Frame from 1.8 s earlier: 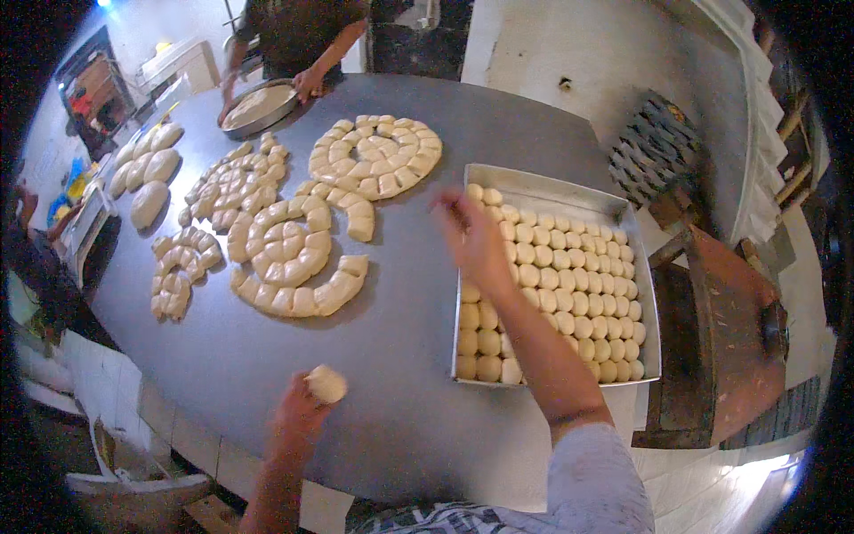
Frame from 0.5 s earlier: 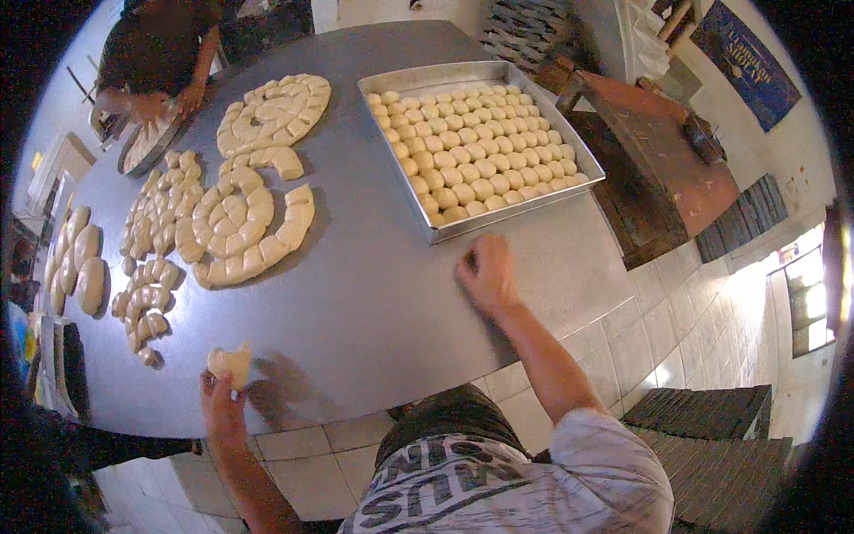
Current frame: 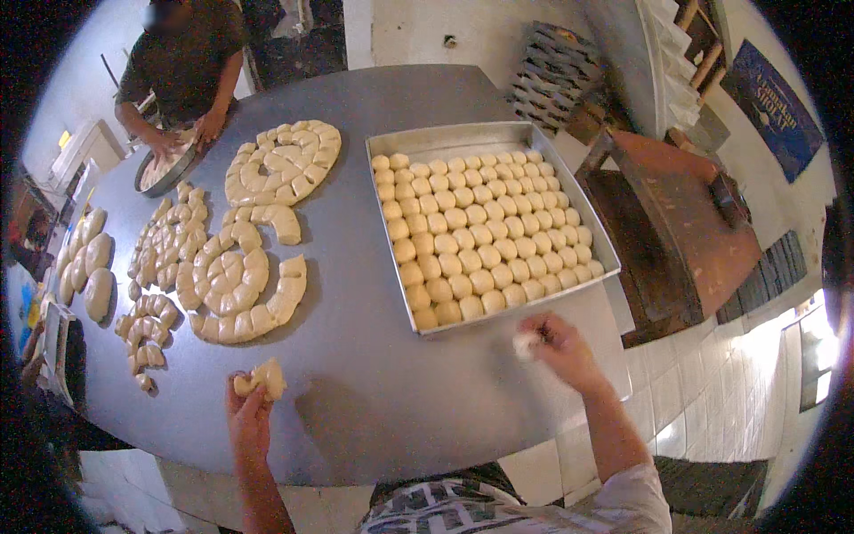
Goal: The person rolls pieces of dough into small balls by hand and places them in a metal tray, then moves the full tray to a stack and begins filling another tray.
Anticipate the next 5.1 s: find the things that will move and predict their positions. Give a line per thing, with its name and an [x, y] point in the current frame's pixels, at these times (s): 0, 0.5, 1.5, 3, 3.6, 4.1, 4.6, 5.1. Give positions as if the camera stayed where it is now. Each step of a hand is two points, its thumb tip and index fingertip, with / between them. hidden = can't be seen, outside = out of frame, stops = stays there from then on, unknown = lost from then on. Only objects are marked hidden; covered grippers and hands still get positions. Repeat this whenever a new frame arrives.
small dough piece: [526, 344] [417, 155] stops
small dough piece: [271, 379] [288, 403] hidden [438, 154] stops
small dough piece: [244, 384] [259, 420] [272, 408] [320, 394] [449, 390] [500, 372] [526, 229] [534, 86]
small dough piece: [145, 383] [145, 383] [145, 383] [145, 383] [145, 383] [176, 392] [222, 401] [322, 394]
small dough piece: hidden hidden hidden hidden hidden hidden [207, 372] [275, 403]
left hand: [262, 389]/[250, 375] [281, 411]/[261, 395] [282, 431]/[271, 408] [325, 406]/[319, 389] [149, 375]/[142, 378] [150, 363]/[146, 363] [202, 388]/[206, 372] [293, 410]/[272, 390]
right hand: [532, 344]/[529, 322] [406, 151]/[411, 142] [483, 354]/[501, 342] [378, 217]/[369, 193] [428, 399]/[427, 385] [470, 377]/[481, 368] [485, 378]/[490, 357] [530, 93]/[541, 82]

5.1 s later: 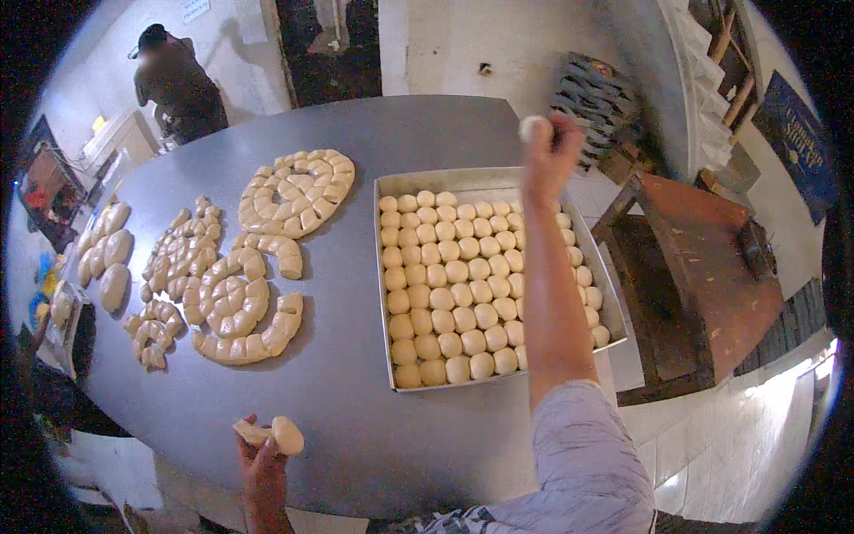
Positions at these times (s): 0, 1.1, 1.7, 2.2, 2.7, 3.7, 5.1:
small dough piece: [535, 129] [455, 195] stops
small dough piece: [287, 435] [457, 461] [524, 337] [581, 164] [470, 191] stops
small dough piece: [251, 431] [219, 462] [247, 451] [273, 446] [337, 458] [480, 458] [489, 190]
left hand: [266, 441]/[250, 419] [242, 462]/[231, 459] [268, 448]/[254, 456] [292, 443]/[281, 438] [317, 439]/[341, 420] [208, 369]/[206, 362] [340, 418]/[375, 408]
right hand: [527, 140]/[540, 127] [453, 450]/[464, 435] [470, 432]/[480, 422] [610, 163]/[611, 154] [349, 439]/[326, 408] [474, 439]/[483, 436] [368, 428]/[352, 403]

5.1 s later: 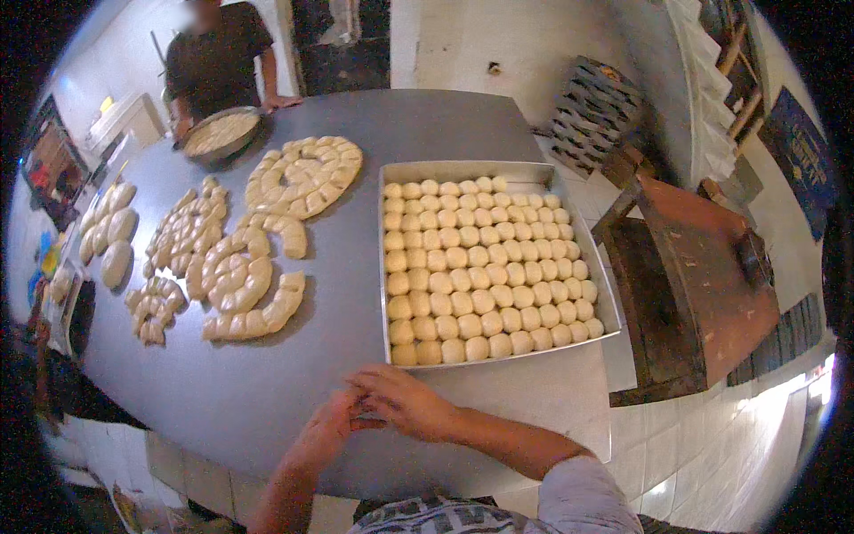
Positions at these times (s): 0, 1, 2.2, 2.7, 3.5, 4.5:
small dough piece: hidden [474, 446] [527, 185] stops
small dough piece: hidden [184, 408] [344, 387] [452, 416] hidden [544, 186]
small dough piece: hidden hidden hidden [156, 329] [209, 377] [331, 385]
left hand: [341, 392]/[376, 387] [196, 391]/[196, 396] [319, 396]/[331, 384] [165, 342]/[151, 336] [198, 370]/[202, 366] [314, 390]/[322, 377]
right hand: [369, 404]/[355, 378] [479, 426]/[489, 424] [454, 268]/[447, 248] [440, 408]/[447, 388] [454, 393]/[463, 388] [475, 245]/[471, 231]

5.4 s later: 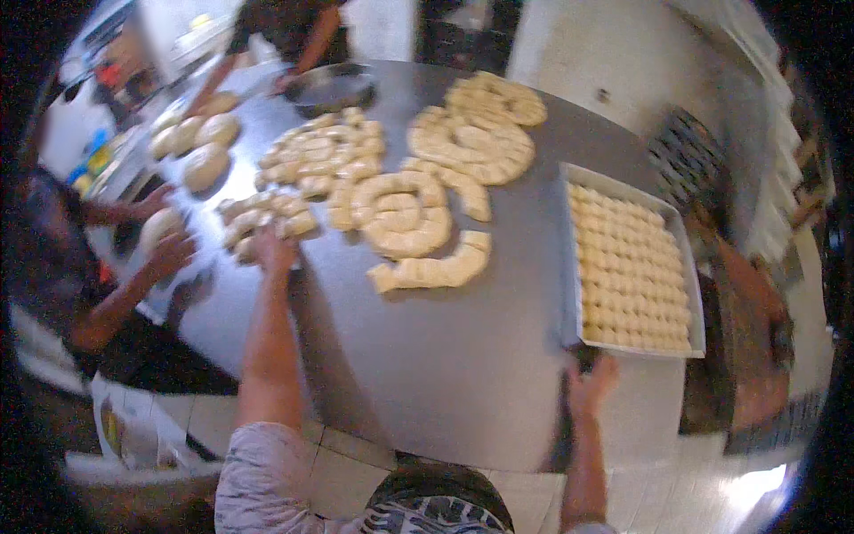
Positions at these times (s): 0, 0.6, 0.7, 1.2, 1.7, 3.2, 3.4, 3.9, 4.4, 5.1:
metal tray of dough balls: [630, 264] [630, 264] [630, 264] [630, 264] [631, 267] [659, 341] [674, 333] [753, 369] stops
small dough piece: hidden [430, 340] [470, 350] [545, 349] hidden hidden hidden hidden hidden hidden
left hand: [288, 232]/[272, 221] [421, 335]/[413, 331] [450, 343]/[442, 339] [517, 349]/[521, 321] [530, 275]/[517, 263] [554, 330]/[558, 293] [597, 297]/[600, 279] [720, 328]/[721, 307] [686, 390]/[688, 383] [632, 502]/[643, 500]
right hand: [575, 363]/[587, 358] [596, 372]/[605, 363] [581, 379]/[590, 364] [709, 212]/[716, 206] [661, 303]/[658, 293] [667, 447]/[679, 431] outside outside unknown

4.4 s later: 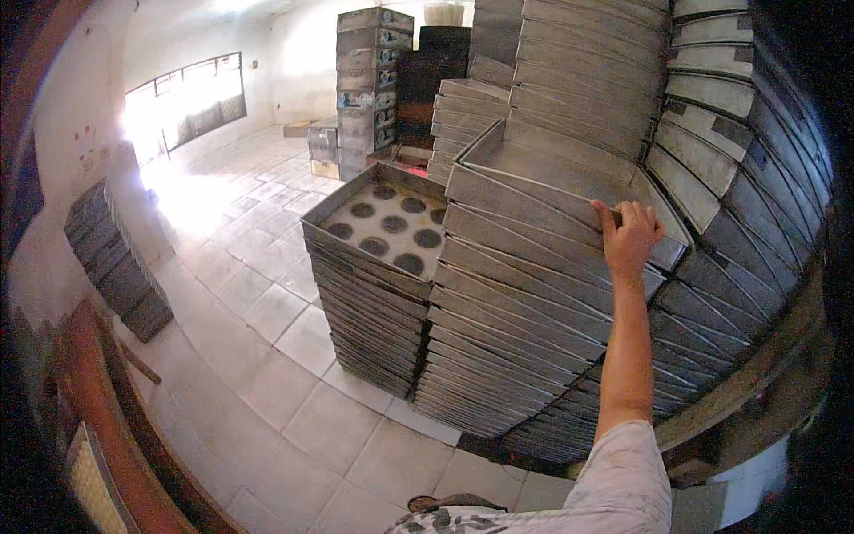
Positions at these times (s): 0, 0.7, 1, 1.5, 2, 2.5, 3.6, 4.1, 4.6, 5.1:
second square metal tray: [567, 187] [199, 270] [125, 299] hidden hidden hidden hidden hidden hidden hidden

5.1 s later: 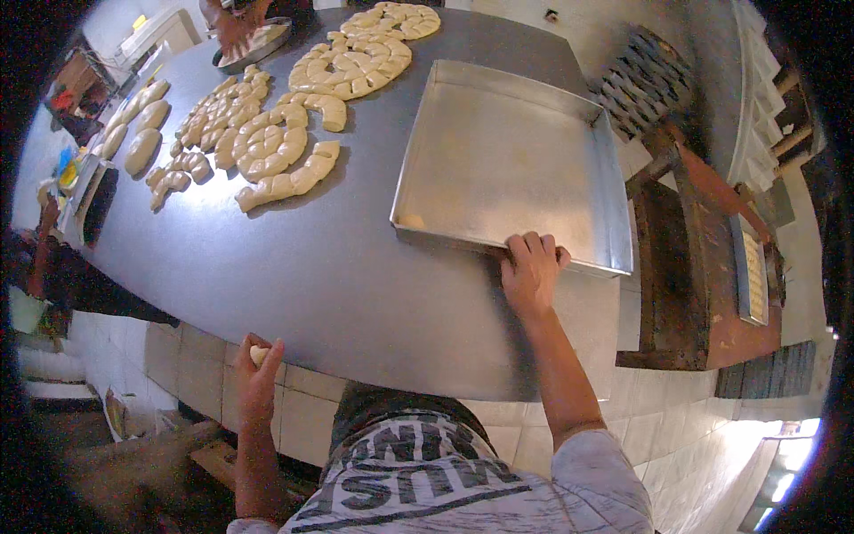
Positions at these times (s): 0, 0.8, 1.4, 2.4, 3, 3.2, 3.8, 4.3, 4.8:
small dough piece: [259, 355] [410, 346] [520, 329] [444, 232] stops
small dough piece: hidden hidden [208, 204] [431, 342] [495, 326] [518, 320] [473, 230] [430, 222] [430, 222]
small dough piece: hidden hidden hidden [286, 270] [308, 279] [280, 267] [358, 289] [475, 337] hidden
left hand: [278, 348]/[268, 342] [201, 187]/[196, 185] [208, 184]/[205, 179] [291, 278]/[294, 264] [303, 281]/[299, 278] [298, 275]/[288, 275] [354, 277]/[357, 266] [189, 203]/[182, 198] [170, 206]/[166, 195]
right hand: [506, 259]/[511, 246] [445, 286]/[459, 275] [501, 308]/[511, 305] [429, 354]/[433, 327] [510, 295]/[521, 293] [512, 314]/[522, 307] [484, 224]/[485, 207] [484, 300]/[506, 285] [436, 308]/[449, 298]

